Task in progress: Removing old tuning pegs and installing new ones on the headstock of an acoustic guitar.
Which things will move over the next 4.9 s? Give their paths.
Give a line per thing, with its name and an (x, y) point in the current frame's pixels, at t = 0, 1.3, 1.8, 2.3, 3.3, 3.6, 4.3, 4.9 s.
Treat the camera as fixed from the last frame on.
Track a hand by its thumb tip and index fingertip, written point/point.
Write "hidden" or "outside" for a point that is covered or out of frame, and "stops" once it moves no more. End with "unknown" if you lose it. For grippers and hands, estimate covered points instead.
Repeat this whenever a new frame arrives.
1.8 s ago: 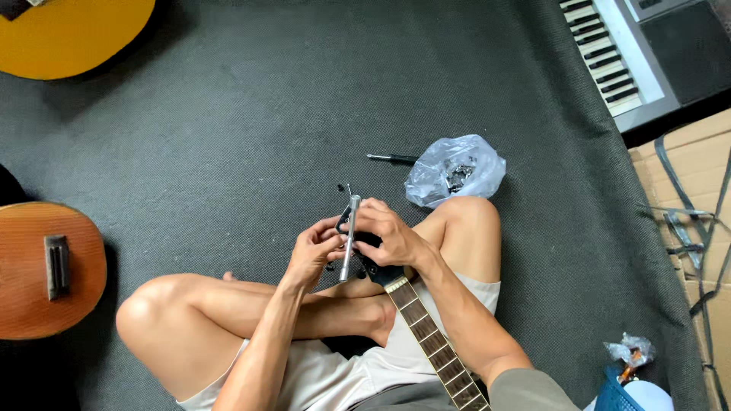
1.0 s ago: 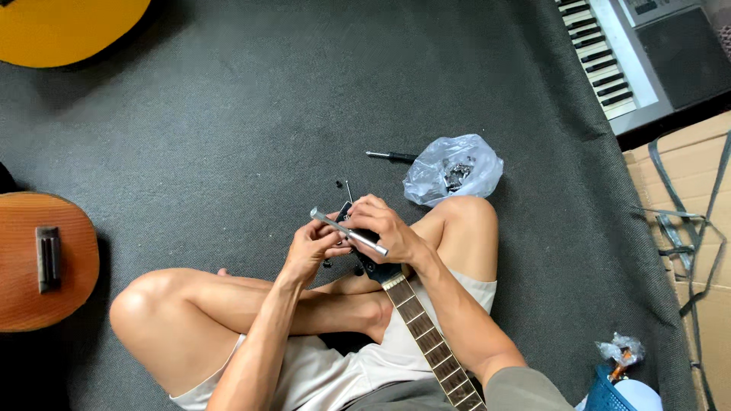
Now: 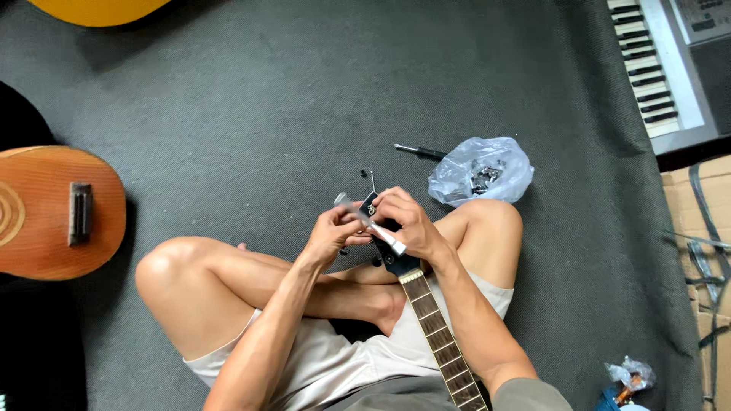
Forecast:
silver Y-shaped socket wrench: (371, 225) (376, 222) (379, 220) (379, 218) (379, 216) (371, 238) (365, 238) (361, 217)
left hand: (367, 226)/(366, 205) (368, 227)/(367, 207) (368, 227)/(366, 205) (363, 222)/(366, 206) (368, 229)/(373, 210) (373, 229)/(376, 211) (375, 214)/(385, 208) (370, 214)/(381, 213)
right hand: (367, 229)/(375, 224) (367, 230)/(363, 221) (367, 228)/(367, 222) (365, 224)/(368, 222) (394, 212)/(397, 211) (373, 233)/(385, 229) (371, 231)/(378, 226) (376, 224)/(381, 218)

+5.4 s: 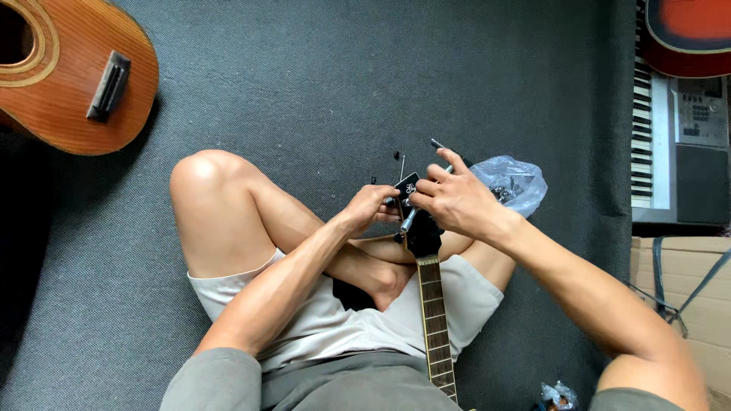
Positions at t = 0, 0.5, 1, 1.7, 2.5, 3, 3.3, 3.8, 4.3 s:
left hand: (401, 190)/(404, 196) (399, 207)/(403, 197) (406, 208)/(406, 197) (419, 215)/(419, 181) (401, 184)/(386, 209) (408, 189)/(392, 211) (407, 187)/(391, 209) (409, 181)/(391, 204) (411, 177)/(395, 199)

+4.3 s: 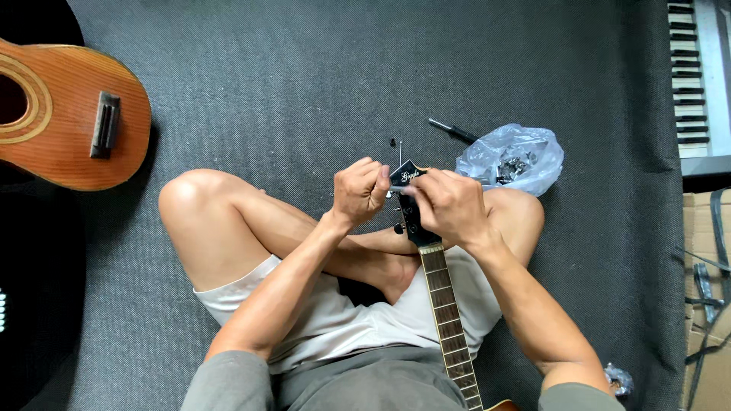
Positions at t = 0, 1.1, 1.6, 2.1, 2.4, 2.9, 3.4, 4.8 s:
silver Y-shaped socket wrench: (401, 190) (418, 186) (419, 187) (418, 188) (419, 188) (417, 190) (418, 191) (430, 193)
left hand: (385, 168)/(376, 193) (374, 153)/(392, 141) (374, 142)/(395, 136) (377, 139)/(396, 135) (377, 139)/(396, 135) (382, 134)/(400, 133) (393, 128)/(410, 130) (386, 122)/(412, 131)
right hand: (409, 186)/(410, 187) (465, 159)/(457, 161) (460, 147)/(458, 185) (458, 152)/(459, 189) (460, 154)/(460, 191) (457, 167)/(457, 200) (449, 196)/(454, 217) (464, 214)/(481, 221)

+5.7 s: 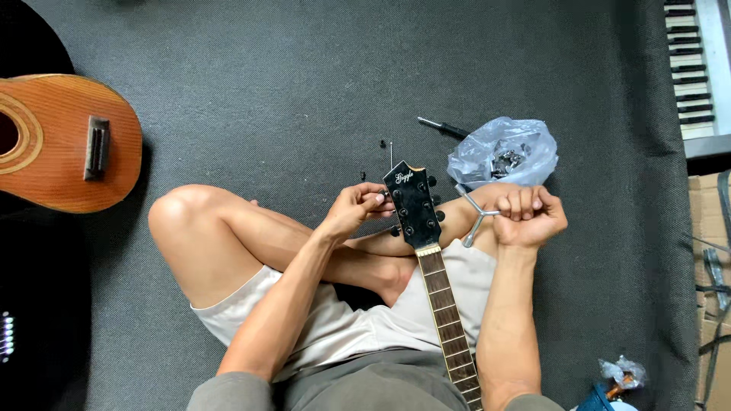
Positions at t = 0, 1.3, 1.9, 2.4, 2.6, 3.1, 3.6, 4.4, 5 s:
silver Y-shaped socket wrench: (481, 213) (502, 232) hidden hidden hidden hidden hidden (443, 208) (434, 213)
small black tuning peg bushing: (383, 144) (383, 145) (391, 181) (400, 222) (403, 226) (402, 214) (402, 214) (402, 214) hidden
left hand: (384, 197)/(390, 189) (384, 152)/(380, 137) (389, 158)/(392, 148) (396, 225)/(401, 211) (404, 227)/(406, 216) (376, 203)/(379, 202) (379, 208)/(380, 205) (404, 219)/(399, 210) (423, 244)/(423, 230)
right hand: (545, 196)/(539, 208) (520, 190)/(522, 192) (478, 189)/(474, 181) (408, 225)/(402, 220) (407, 226)/(401, 223) (405, 215)/(404, 211) (407, 193)/(413, 201) (482, 187)/(475, 189) (500, 177)/(482, 181)

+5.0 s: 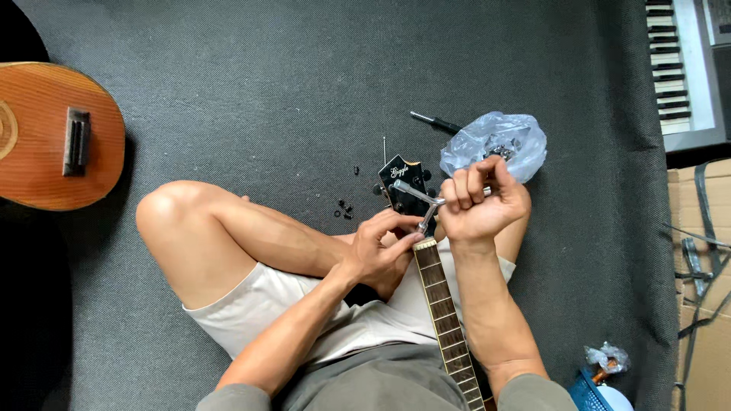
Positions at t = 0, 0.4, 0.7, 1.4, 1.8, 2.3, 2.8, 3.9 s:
silver Y-shaped socket wrench: (435, 202) (420, 186) (422, 186) (403, 202) (405, 197) (412, 200) (415, 206) (403, 210)
left hand: (422, 234)/(422, 220) (397, 213)/(399, 201) (394, 209)/(395, 194) (389, 207)/(388, 201) (406, 216)/(399, 198) (401, 209)/(400, 200) (395, 212)/(386, 211) (396, 208)/(387, 191)
right hand: (500, 166)/(483, 169) (430, 192)/(420, 178) (433, 190)/(425, 185) (415, 203)/(413, 205) (421, 205)/(415, 201) (407, 208)/(406, 197) (407, 209)/(401, 207) (401, 208)/(403, 209)

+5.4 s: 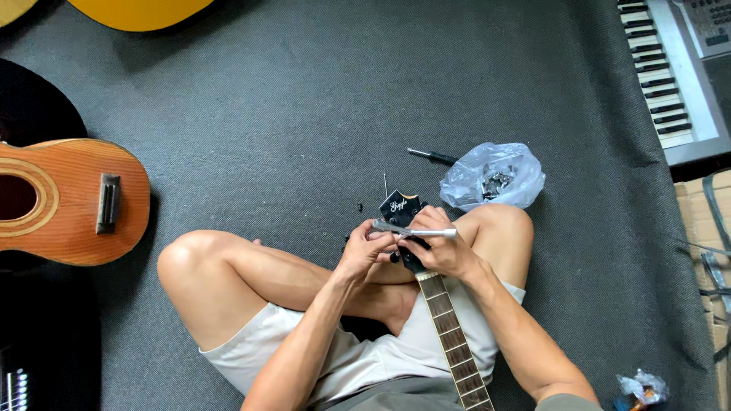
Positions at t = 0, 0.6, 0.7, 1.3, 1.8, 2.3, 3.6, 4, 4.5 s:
left hand: (401, 238)/(391, 225) (406, 251)/(413, 234) (407, 246)/(412, 240) (403, 237)/(403, 233) (405, 241)/(403, 240) stops

